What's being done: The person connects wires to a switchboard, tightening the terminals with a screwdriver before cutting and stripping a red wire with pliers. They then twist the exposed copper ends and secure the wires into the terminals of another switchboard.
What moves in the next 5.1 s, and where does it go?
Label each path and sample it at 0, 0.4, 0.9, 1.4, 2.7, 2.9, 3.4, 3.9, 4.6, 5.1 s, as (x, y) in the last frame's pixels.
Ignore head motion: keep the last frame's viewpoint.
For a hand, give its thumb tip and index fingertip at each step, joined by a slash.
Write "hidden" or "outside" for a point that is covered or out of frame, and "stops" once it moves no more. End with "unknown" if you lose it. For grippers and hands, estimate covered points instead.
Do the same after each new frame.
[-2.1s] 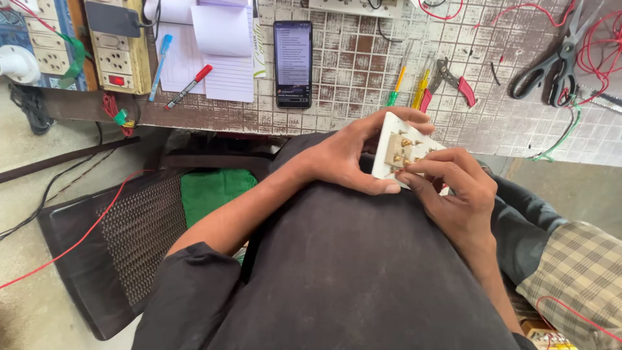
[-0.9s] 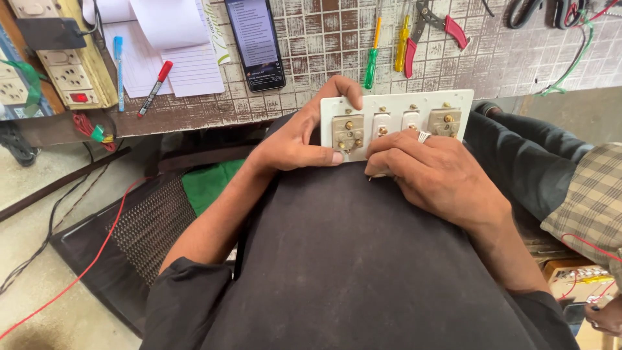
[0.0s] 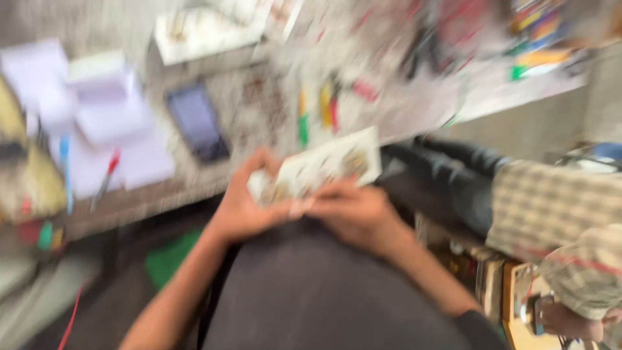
white switchboard plate: (316, 170) (316, 178) (328, 178) (333, 176) (310, 192) (311, 190) (315, 186) (323, 185) stops
left hand: (301, 209)/(276, 181) (300, 210)/(278, 186) (304, 202)/(289, 187) (309, 204)/(292, 192) (303, 177)/(298, 176) (304, 176)/(298, 176) (283, 196)/(285, 186) (290, 203)/(287, 197) stops
right hand: (321, 213)/(311, 207) (311, 215)/(311, 205) (326, 211)/(322, 200) (325, 211)/(322, 200) (320, 200)/(320, 190) (321, 199)/(320, 188) (319, 209)/(321, 202) (319, 210)/(324, 209) (320, 211)/(324, 210) (324, 215)/(316, 206)

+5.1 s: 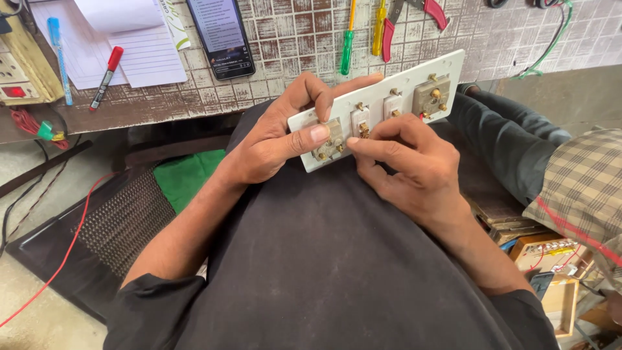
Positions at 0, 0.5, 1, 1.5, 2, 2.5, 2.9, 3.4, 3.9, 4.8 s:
white switchboard plate: (377, 111) (385, 110) (384, 113) (383, 115) (384, 116) (384, 115) (383, 109) (387, 107) (396, 106) (382, 100)
left hand: (324, 132)/(320, 124) (331, 133)/(321, 128) (333, 134)/(324, 127) (333, 133)/(325, 128) (333, 136)/(325, 130) (337, 131)/(330, 125) (335, 126)/(328, 118) (334, 130)/(328, 124) (335, 130)/(327, 124) (332, 120)/(325, 113)
right hand: (359, 152)/(354, 139) (359, 150)/(361, 144) (355, 155)/(358, 147) (354, 159)/(358, 151) (353, 160)/(357, 151) (356, 158)/(357, 151) (360, 150)/(364, 138) (359, 148)/(366, 141) (358, 150)/(367, 144) (360, 146)/(365, 134)

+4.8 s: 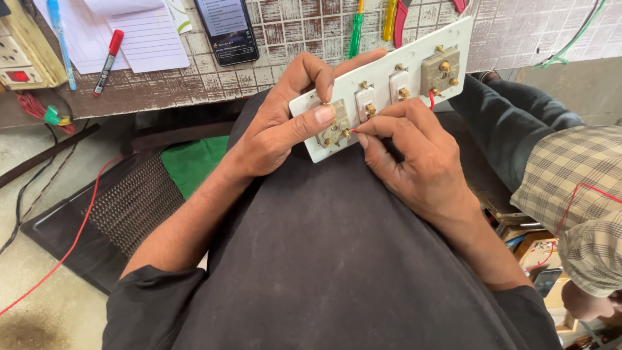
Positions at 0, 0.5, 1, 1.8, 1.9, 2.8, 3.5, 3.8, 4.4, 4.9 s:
white switchboard plate: (383, 91) (361, 52) outside outside outside outside stops
green-handled screwdriver with yellow shaft: (358, 21) (358, 21) (358, 21) (280, 54) (257, 59) (225, 49) (219, 52) stops
left hand: (330, 111)/(323, 104) (335, 103)/(324, 29) (301, 27)/outside (301, 9)/outside (302, 13)/outside (299, 12)/outside stops
right hand: (361, 139)/(365, 126) (354, 92)/(355, 84) (354, 17)/(357, 15) (366, 48)/(372, 37) (353, 57)/(362, 44) (349, 48)/(345, 37) stops

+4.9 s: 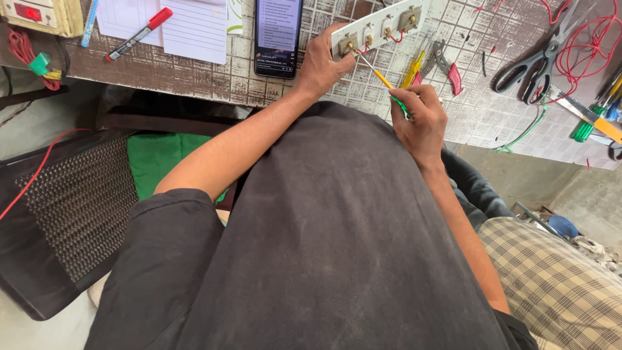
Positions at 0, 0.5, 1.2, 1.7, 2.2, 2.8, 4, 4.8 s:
left hand: (352, 54)/(351, 28) (353, 54)/(351, 30) (352, 53)/(349, 29) (349, 63)/(348, 42) (353, 57)/(349, 34) (357, 48)/(357, 27) (348, 58)/(345, 34) (343, 58)/(342, 34)
right hand: (392, 99)/(394, 89) (392, 100)/(395, 90) (392, 98)/(393, 89) (388, 104)/(391, 95) (386, 98)/(395, 99) (388, 98)/(404, 88) (385, 93)/(392, 102) (375, 100)/(388, 94)

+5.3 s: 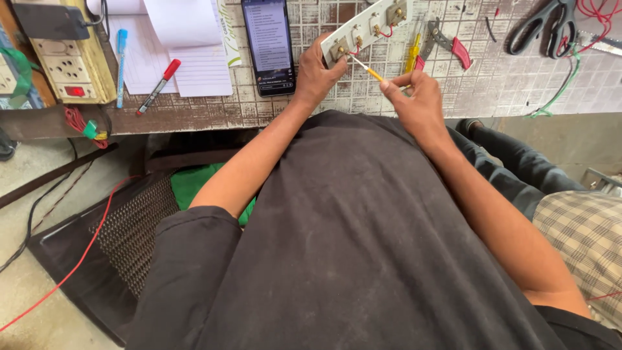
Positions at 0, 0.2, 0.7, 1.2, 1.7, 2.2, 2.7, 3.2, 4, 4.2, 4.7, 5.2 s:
white switchboard plate: (367, 31) (364, 32) (361, 25) (368, 30) (391, 29) (381, 18) stops
green-handled screwdriver with yellow shaft: (377, 77) (373, 78) (403, 78) (388, 81) stops
red-handled wire stripper pliers: (439, 44) (439, 44) (439, 44) (439, 44) (439, 44) (439, 44) (439, 44) (439, 44) (439, 44) (439, 44) (439, 44) (452, 85)
tangled long red wire: (599, 12) (599, 12) (599, 12) (599, 12) (599, 12) (599, 12) outside (516, 24) (497, 41) (504, 41) (488, 0) (479, 35)
black-handled scissors: (548, 23) (548, 23) (548, 23) (548, 23) (548, 23) (548, 23) outside (541, 11) stops
left hand: (344, 59)/(340, 38) (341, 62)/(337, 39) (340, 52)/(340, 42) (337, 50)/(343, 51) (369, 63)/(362, 65) (341, 54)/(343, 68) (392, 80)/(394, 61) (410, 62)/(396, 66) (395, 73)/(397, 70) (405, 68)/(405, 68) (377, 49)/(384, 45) (379, 46)/(383, 43)
right hand: (382, 85)/(394, 84) (379, 94)/(386, 91) (404, 90)/(406, 83) (406, 78)/(419, 60) (481, 53)/(482, 50) outside (519, 21)/(532, 17) (399, 84)/(404, 76) (400, 67)/(406, 55) (430, 56)/(429, 53) (403, 82)/(447, 33) (442, 108)/(454, 79)

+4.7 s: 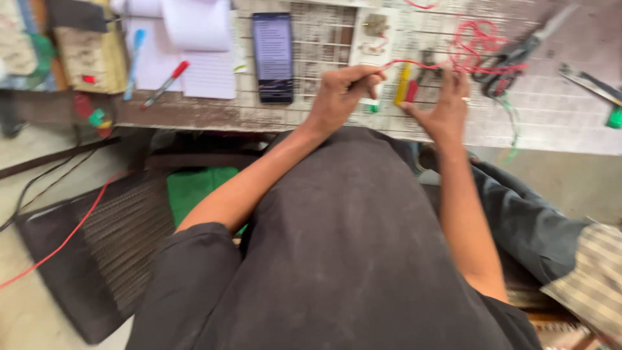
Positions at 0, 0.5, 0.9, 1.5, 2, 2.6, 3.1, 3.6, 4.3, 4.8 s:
red-handled wire stripper pliers: (424, 74) (450, 118) (441, 139) (432, 105) (434, 101) (457, 97) (470, 92) (471, 92) (470, 96) (469, 98)
tangled long red wire: (478, 47) (470, 76) (472, 72) (481, 60) (498, 55) (519, 53) (525, 49) (522, 54) (538, 52) (538, 57)
left hand: (377, 77)/(384, 75) (380, 75)/(385, 73) (375, 75)/(388, 66) (399, 73)/(399, 70) (409, 76)/(412, 63) (436, 68)/(435, 62) (445, 62)/(442, 58) (438, 58)/(439, 59) (445, 55)/(446, 62) (452, 54)/(453, 63)
right hand: (405, 109)/(448, 70) (439, 138)/(453, 113) (447, 180)/(429, 130) (430, 139)/(438, 88) (435, 131)/(437, 80) (452, 133)/(441, 92) (469, 123)/(468, 71) (470, 126)/(469, 73) (466, 129)/(476, 81) (462, 130)/(474, 90)

